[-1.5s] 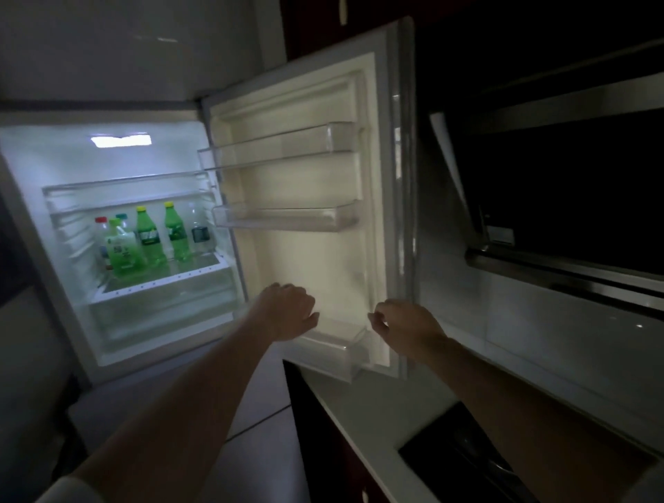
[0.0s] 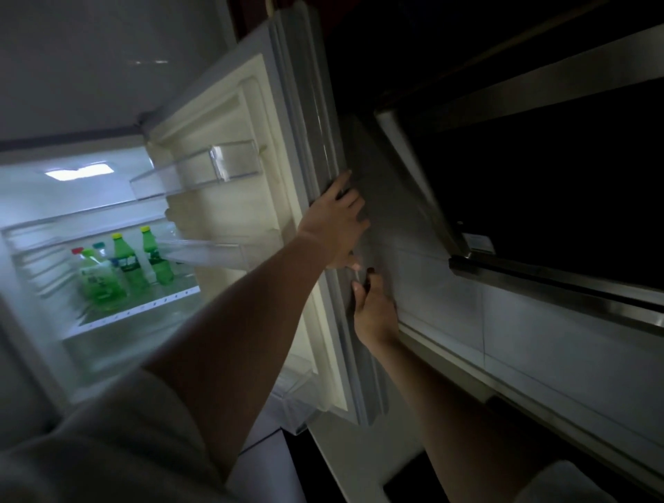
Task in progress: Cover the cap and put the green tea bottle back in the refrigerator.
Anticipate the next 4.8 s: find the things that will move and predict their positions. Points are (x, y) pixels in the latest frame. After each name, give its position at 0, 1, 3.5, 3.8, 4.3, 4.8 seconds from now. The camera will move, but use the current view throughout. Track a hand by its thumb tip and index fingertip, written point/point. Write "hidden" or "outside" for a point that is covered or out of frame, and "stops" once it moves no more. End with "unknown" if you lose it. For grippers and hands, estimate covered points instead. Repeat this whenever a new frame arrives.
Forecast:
upper refrigerator door: (265, 218) (28, 318) (62, 259) (51, 258) (70, 246) (87, 252)
left hand: (361, 261)/(364, 213) (34, 377)/(48, 310) outside outside outside (7, 279)/outside
right hand: (356, 282)/(361, 282) (35, 438)/(83, 399) outside outside (15, 368)/outside (33, 319)/(46, 296)

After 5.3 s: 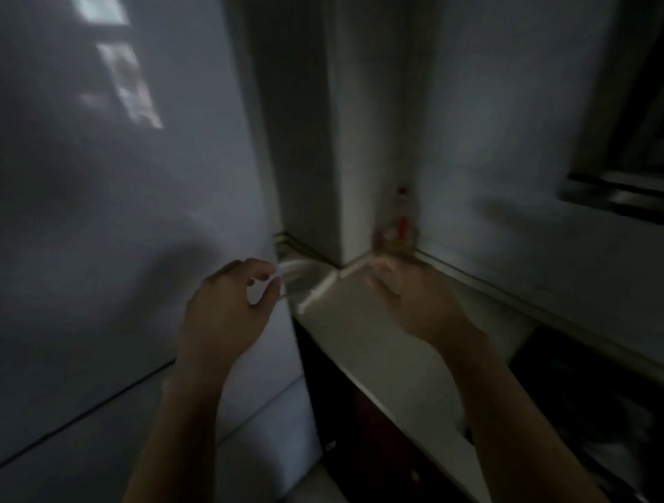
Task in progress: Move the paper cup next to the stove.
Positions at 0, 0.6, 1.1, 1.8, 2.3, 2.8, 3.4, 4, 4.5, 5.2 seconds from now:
left hand: (279, 280)/(276, 277) (581, 491)/(575, 469) unknown
right hand: (368, 280)/(369, 270) outside unknown

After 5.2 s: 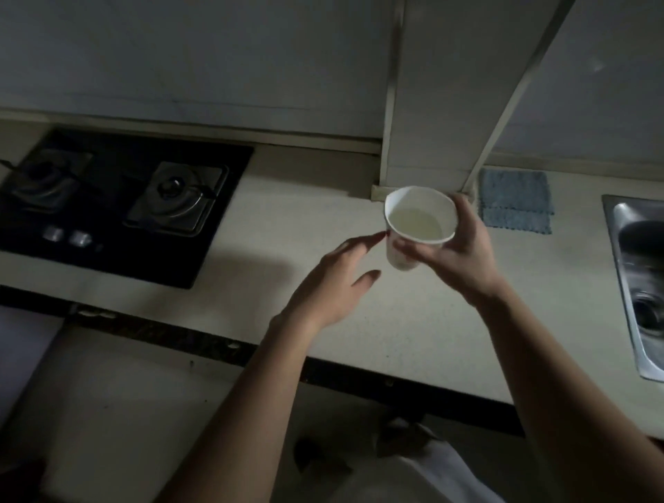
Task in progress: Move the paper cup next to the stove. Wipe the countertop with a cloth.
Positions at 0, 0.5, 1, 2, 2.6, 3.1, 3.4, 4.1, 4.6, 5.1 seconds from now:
white paper cup with red logo: (417, 226) (294, 214) (190, 195) (227, 195) (239, 201) (239, 207) stops
left hand: (378, 269)/(382, 226) (256, 277)/(255, 218) (167, 245)/(160, 199) (189, 212)/(204, 194) (201, 214)/(213, 205) (208, 230)/(214, 220) (227, 240)/(240, 230) (395, 317)/(404, 302) (514, 278)/(518, 267) (524, 234)/(525, 226)
right hand: (398, 244)/(423, 198) (237, 241)/(294, 177) (139, 215)/(182, 157) (195, 204)/(223, 176) (212, 211)/(237, 184) (217, 222)/(250, 200) (246, 235)/(275, 223) (430, 334)/(455, 323) (551, 324)/(574, 315) (572, 254)/(582, 247)

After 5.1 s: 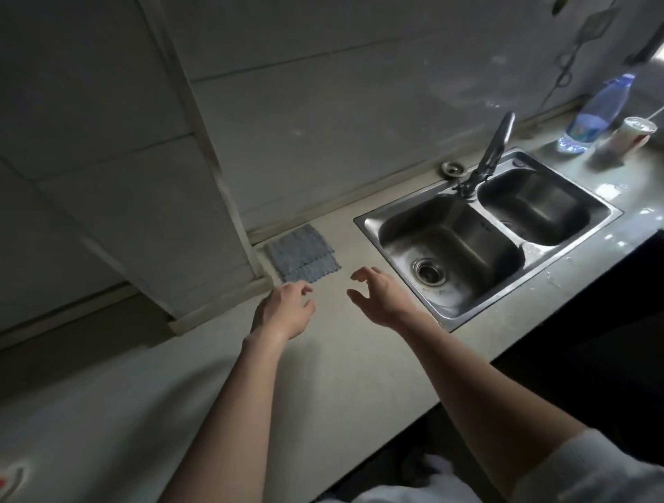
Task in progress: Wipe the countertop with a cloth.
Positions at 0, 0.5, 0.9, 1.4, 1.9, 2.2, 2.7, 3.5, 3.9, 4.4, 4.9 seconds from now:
blue-gray cloth: (302, 255) (302, 255) (305, 257) (314, 256) (322, 267) (291, 313) (208, 456) outside outside outside outside
left hand: (312, 298)/(311, 288) (297, 247)/(288, 234) (279, 250)/(275, 233) (292, 249)/(289, 246) (297, 255)/(292, 249) (256, 300)/(250, 296) (138, 461)/(130, 454) outside outside outside outside
right hand: (350, 292)/(354, 280) (332, 230)/(330, 223) (316, 228)/(306, 217) (329, 234)/(329, 228) (346, 242)/(348, 242) (318, 283)/(319, 283) (223, 407)/(224, 410) outside outside outside outside

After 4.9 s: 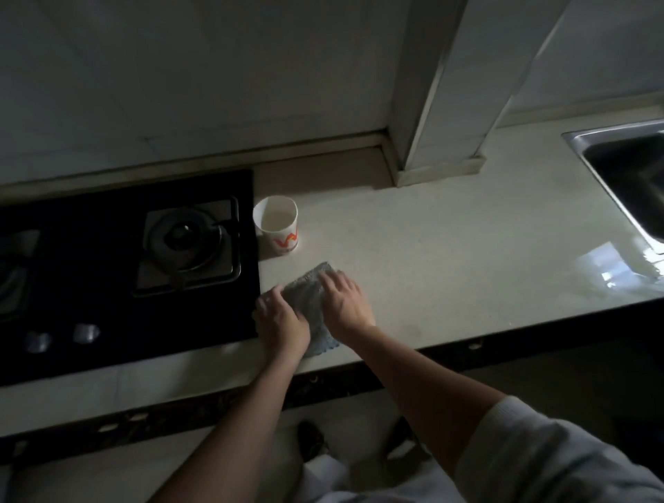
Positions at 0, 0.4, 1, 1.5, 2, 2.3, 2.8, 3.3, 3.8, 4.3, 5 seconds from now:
blue-gray cloth: (310, 306) (323, 299) (369, 294) (417, 276) (381, 293) (392, 277) (451, 248) (442, 267) (387, 246) (412, 211) (377, 248)
left hand: (291, 313)/(283, 293) (311, 313)/(302, 286) (361, 304)/(345, 279) (405, 281)/(399, 255) (365, 295)/(354, 277) (383, 276)/(368, 260) (440, 248)/(429, 228) (434, 265)/(418, 248) (373, 247)/(357, 231) (400, 207)/(394, 189) (366, 248)/(352, 237)
right hand: (325, 299)/(320, 269) (315, 330)/(312, 288) (352, 346)/(356, 285) (406, 299)/(411, 262) (372, 314)/(368, 276) (387, 297)/(382, 262) (447, 266)/(444, 231) (438, 281)/(435, 249) (380, 263)/(372, 231) (403, 224)/(407, 194) (369, 260)/(365, 230)

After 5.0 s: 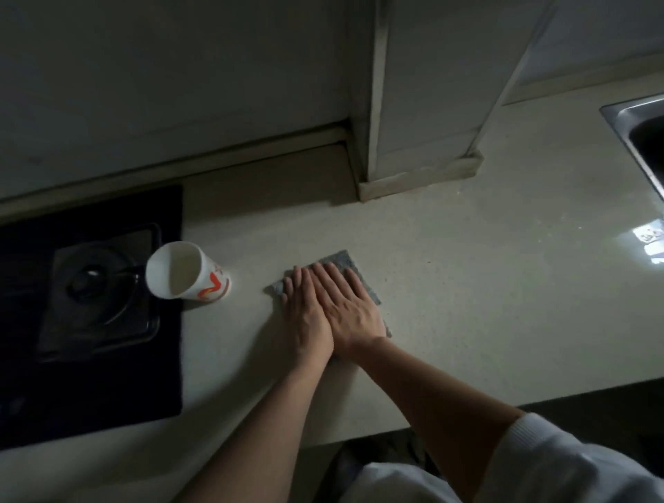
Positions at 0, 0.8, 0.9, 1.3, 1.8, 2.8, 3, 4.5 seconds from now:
blue-gray cloth: (328, 292) (365, 233) (390, 230) (393, 258) (365, 252) (386, 259) (359, 283) (491, 333)
left hand: (310, 296)/(301, 273) (347, 228)/(340, 202) (373, 224)/(366, 197) (378, 254)/(371, 226) (347, 252)/(335, 232) (371, 255)/(366, 237) (339, 287)/(334, 267) (484, 333)/(453, 299)
right hand: (314, 312)/(310, 272) (357, 245)/(355, 208) (379, 244)/(382, 207) (379, 278)/(387, 235) (357, 270)/(350, 234) (375, 276)/(377, 235) (352, 301)/(351, 264) (480, 343)/(483, 300)

